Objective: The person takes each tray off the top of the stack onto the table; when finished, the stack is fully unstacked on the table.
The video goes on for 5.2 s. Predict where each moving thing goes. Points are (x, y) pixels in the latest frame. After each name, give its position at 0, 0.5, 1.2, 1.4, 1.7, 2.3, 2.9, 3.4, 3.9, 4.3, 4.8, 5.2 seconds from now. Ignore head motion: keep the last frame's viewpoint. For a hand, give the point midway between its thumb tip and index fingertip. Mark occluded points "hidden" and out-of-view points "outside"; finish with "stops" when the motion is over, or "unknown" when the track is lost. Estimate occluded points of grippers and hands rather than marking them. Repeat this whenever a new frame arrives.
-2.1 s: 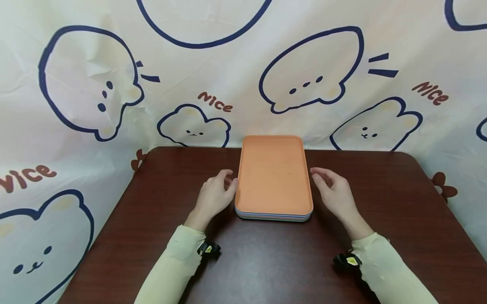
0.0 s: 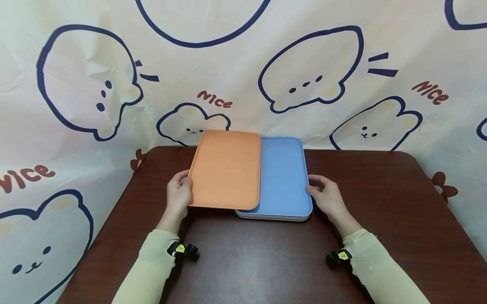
orange plastic tray: (226, 168) (198, 169) (180, 175) stops
blue plastic tray: (274, 176) (274, 176) (274, 176) (274, 176) (274, 176) (274, 176) (274, 176) (274, 176) (273, 176) (272, 176) (259, 175) (245, 175)
left hand: (184, 174) (156, 176) (136, 181) (137, 183) (138, 185) (136, 180) (182, 173) (215, 176) (233, 182) (233, 181) (219, 181) (205, 181)
right hand: (302, 181) (302, 181) (301, 182) (301, 182) (301, 182) (302, 183) (306, 181) (306, 180) (303, 184) (302, 184) (288, 183) (275, 184)

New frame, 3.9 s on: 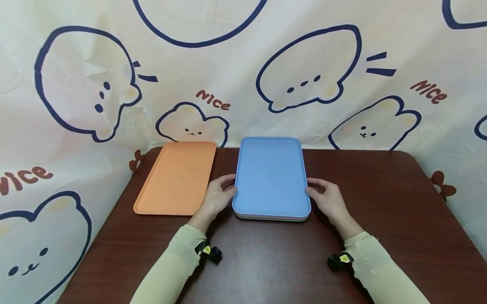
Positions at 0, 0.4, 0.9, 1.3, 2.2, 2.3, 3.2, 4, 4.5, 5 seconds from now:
blue plastic tray: (272, 176) (271, 176) (257, 175) (244, 175) (240, 175) (242, 175) (265, 178) (308, 179) (316, 181) (311, 181)
left hand: (232, 182) (232, 182) (218, 182) (203, 181) stops
right hand: (301, 184) (301, 184) (286, 183) (273, 184) (270, 182) (271, 181) (296, 179) (339, 185) (347, 186) (342, 188)

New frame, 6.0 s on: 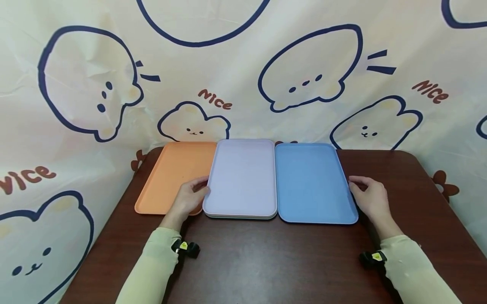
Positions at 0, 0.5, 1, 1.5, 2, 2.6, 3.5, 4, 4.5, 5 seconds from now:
lavender plastic tray: (242, 176) (242, 176) (242, 176) (242, 176) (242, 175) (247, 173) (267, 179) (293, 178) (321, 178) (357, 180)
right hand: (344, 181) (310, 178) (284, 178) (272, 179) (271, 183) (275, 175) (298, 176) (323, 178) (354, 178) (392, 182)

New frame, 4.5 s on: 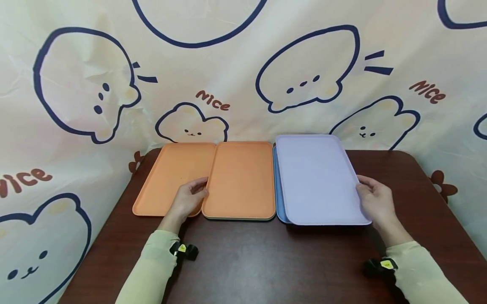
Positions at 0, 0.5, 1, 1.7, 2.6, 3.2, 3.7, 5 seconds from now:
lavender plastic tray: (320, 178) (355, 180) (382, 182) (384, 185) stops
right hand: (352, 178) (390, 182) (420, 185) (424, 188) (361, 179) (297, 182) (273, 181) (276, 172)

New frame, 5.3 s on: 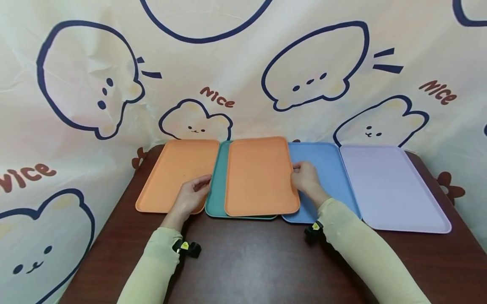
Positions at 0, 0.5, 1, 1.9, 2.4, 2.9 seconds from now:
orange plastic tray: (261, 176) (269, 176) (275, 187) (285, 232) (285, 256) (284, 271)
right hand: (289, 170) (295, 167) (297, 166) (291, 191) (284, 211) (276, 224)

